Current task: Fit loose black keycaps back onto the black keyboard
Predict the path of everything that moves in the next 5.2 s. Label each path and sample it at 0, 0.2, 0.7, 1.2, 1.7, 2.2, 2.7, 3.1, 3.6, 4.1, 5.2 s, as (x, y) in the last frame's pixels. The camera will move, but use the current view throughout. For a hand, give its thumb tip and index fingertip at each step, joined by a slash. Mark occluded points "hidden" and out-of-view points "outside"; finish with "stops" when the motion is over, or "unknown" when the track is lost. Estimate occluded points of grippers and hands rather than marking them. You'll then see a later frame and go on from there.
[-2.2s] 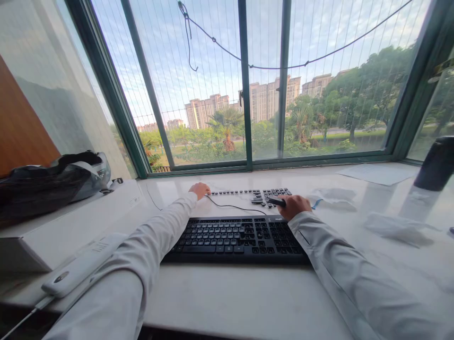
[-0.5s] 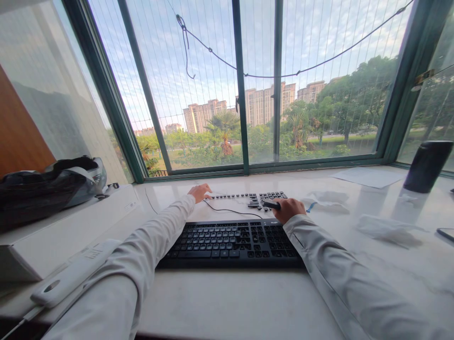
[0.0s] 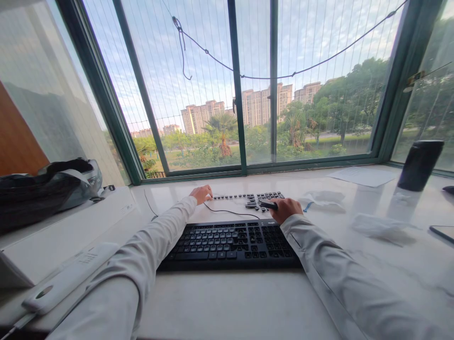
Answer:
black keycap puller tool: (269, 205) (269, 205) (269, 205) (269, 205) (270, 205) (275, 202) (284, 201) (279, 205) (248, 199) (215, 193) (198, 198)
left hand: (213, 198)/(212, 198) (212, 198)/(211, 196) (207, 199)/(209, 198) (202, 199)/(201, 196) (170, 216)/(171, 211) (155, 226)/(160, 223) (175, 220)/(176, 221) (177, 230)/(178, 227) (177, 224)/(178, 226) (177, 226)/(178, 225) (172, 228)/(179, 226)
right hand: (270, 207)/(268, 203) (270, 207)/(268, 204) (271, 207)/(269, 204) (271, 206)/(269, 204) (273, 207)/(271, 204) (274, 202)/(274, 200) (276, 197)/(283, 203) (273, 202)/(278, 206) unknown

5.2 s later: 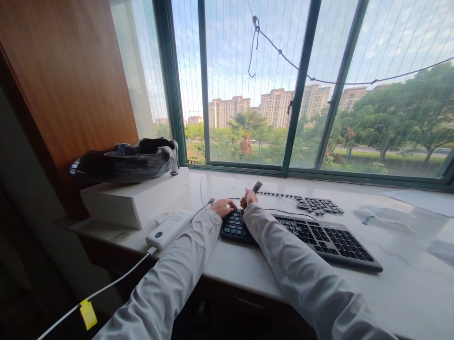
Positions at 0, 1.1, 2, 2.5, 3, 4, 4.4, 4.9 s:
black keycap puller tool: (255, 189) hidden hidden (245, 187) (298, 197) (327, 208) (324, 207) (323, 208)
black keycap: hidden hidden hidden (234, 203) (232, 199) (237, 196) (246, 186) (246, 191)
left hand: (233, 210)/(236, 210) (236, 209)/(233, 210) (235, 211)/(235, 210) (235, 202)/(233, 201) (235, 201)/(231, 198) (236, 198)/(235, 196) (244, 188)/(245, 187) (245, 191)/(246, 190)

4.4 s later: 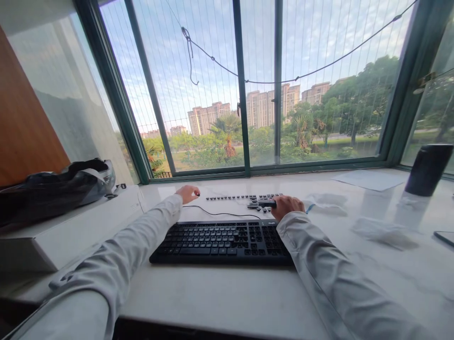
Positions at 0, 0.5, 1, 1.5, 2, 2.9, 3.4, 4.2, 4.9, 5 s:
black keycap puller tool: (267, 204) (266, 205) (266, 205) (266, 205) (270, 198) (261, 190) (197, 195) (195, 196) (193, 196) (189, 196)
left hand: (198, 197)/(200, 195) (203, 199)/(205, 198) (202, 199)/(204, 195) (174, 216)/(171, 213) (164, 219)/(163, 216) (177, 226)/(181, 223) stops
right hand: (272, 202)/(275, 206) (271, 203)/(274, 207) (274, 206)/(274, 207) (272, 204)/(274, 207) (274, 201)/(275, 200) (253, 185)/(257, 199) (188, 192)/(192, 205) (188, 192)/(189, 204) (183, 195)/(187, 205) (179, 194)/(185, 204)

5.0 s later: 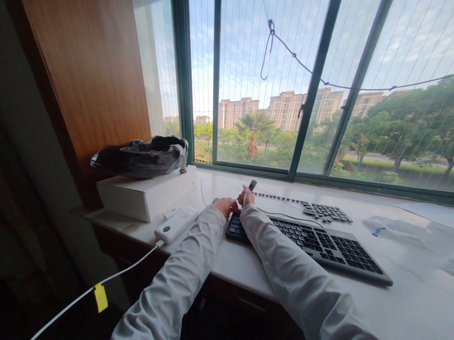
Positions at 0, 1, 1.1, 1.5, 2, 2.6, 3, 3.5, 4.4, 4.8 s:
black keycap puller tool: (252, 187) (254, 184) (254, 184) (255, 183) (318, 194) (350, 221) (346, 220) (344, 219) (346, 219) (350, 219)
black keycap: hidden hidden hidden (235, 201) (236, 199) (235, 199) (243, 188) (245, 189) (248, 192) (248, 192)
left hand: (235, 210)/(237, 210) (234, 210)/(237, 209) (235, 210)/(237, 209) (236, 203)/(236, 203) (235, 201)/(236, 199) (234, 202)/(235, 200) (243, 190)/(241, 188) unknown

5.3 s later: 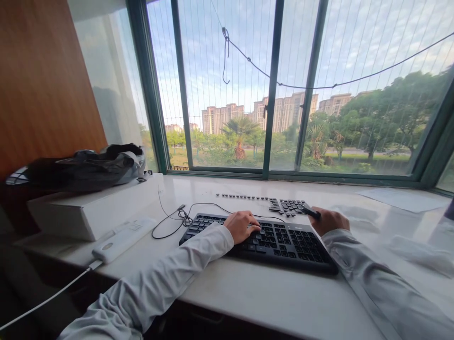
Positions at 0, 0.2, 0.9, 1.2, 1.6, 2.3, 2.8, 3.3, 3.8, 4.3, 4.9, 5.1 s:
black keycap puller tool: (311, 212) (310, 206) (281, 198) (281, 199) (278, 198) (270, 198) (266, 200) (271, 200) (303, 196) (306, 209) stops
black keycap: hidden hidden hidden hidden hidden hidden hidden (256, 223) (253, 212) (249, 207) (264, 198) (264, 198)
left hand: (261, 228)/(260, 226) (260, 228)/(259, 226) (256, 226)/(258, 224) (256, 226)/(258, 225) (255, 226)/(257, 225) (258, 228)/(257, 226) (258, 228)/(256, 227) (257, 224)/(256, 223) (255, 218)/(257, 214) (252, 208)/(252, 207) (266, 198)/(265, 198) (266, 199)/(265, 199)
right hand: (309, 213)/(310, 215) (305, 204)/(307, 210) (273, 191)/(273, 206) (268, 196)/(272, 208) (265, 198)/(271, 208) (257, 198)/(265, 210) (252, 202)/(258, 213) (256, 200)/(262, 212) (297, 198)/(300, 207) (312, 211)/(309, 212) stops

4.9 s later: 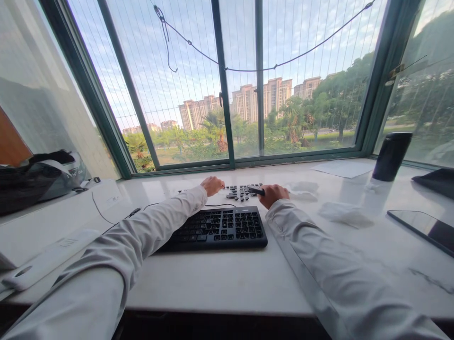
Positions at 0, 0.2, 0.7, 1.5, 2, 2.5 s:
black keycap puller tool: (256, 191) (255, 190) (255, 191) (258, 188) (264, 188) (259, 170)
left hand: (224, 187)/(225, 187) (224, 187)/(225, 188) (228, 190)/(228, 190) (217, 189)/(216, 188) (202, 212)/(204, 209) (199, 219)/(203, 213)
right hand: (261, 192)/(261, 193) (260, 192)/(260, 193) (261, 193)/(260, 193) (262, 190)/(262, 192) (265, 189)/(267, 191) (246, 166)/(249, 183)

